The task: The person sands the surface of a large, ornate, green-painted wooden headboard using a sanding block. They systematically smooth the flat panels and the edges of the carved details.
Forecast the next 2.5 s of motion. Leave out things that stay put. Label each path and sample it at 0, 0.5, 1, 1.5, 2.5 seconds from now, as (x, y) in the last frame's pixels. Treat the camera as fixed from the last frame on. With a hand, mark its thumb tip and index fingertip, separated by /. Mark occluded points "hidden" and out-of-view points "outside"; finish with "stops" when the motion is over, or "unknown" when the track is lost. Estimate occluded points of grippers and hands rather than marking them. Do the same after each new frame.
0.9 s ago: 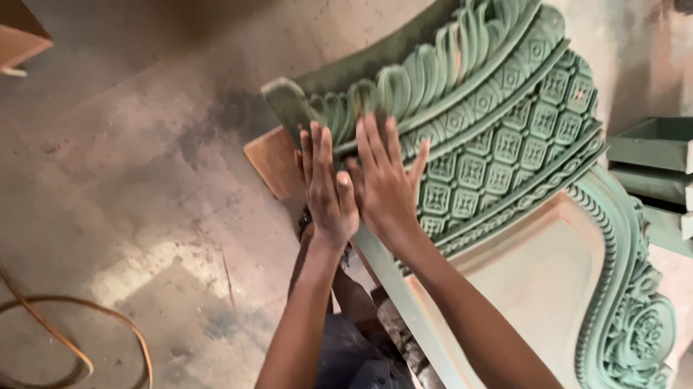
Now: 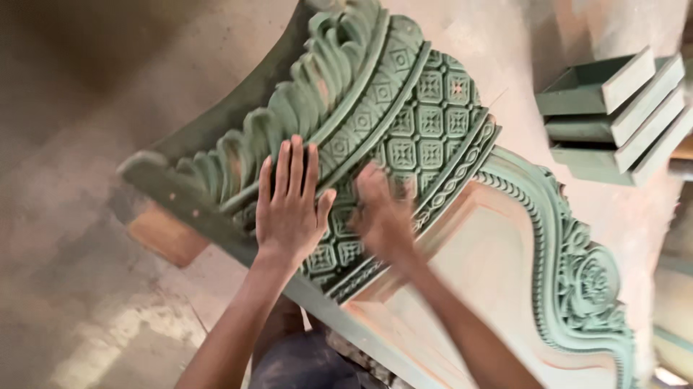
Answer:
small sanding pad: (379, 189) (382, 192) (469, 106) (470, 108) (504, 151)
left hand: (334, 192)/(312, 148) (341, 182)/(322, 139) (346, 186)/(329, 144) (347, 186)/(329, 145) (358, 193)/(341, 152)
right hand: (366, 200)/(374, 163) (355, 199)/(380, 165) (432, 118)/(463, 93) (444, 111)/(468, 88) (474, 152)/(508, 136)

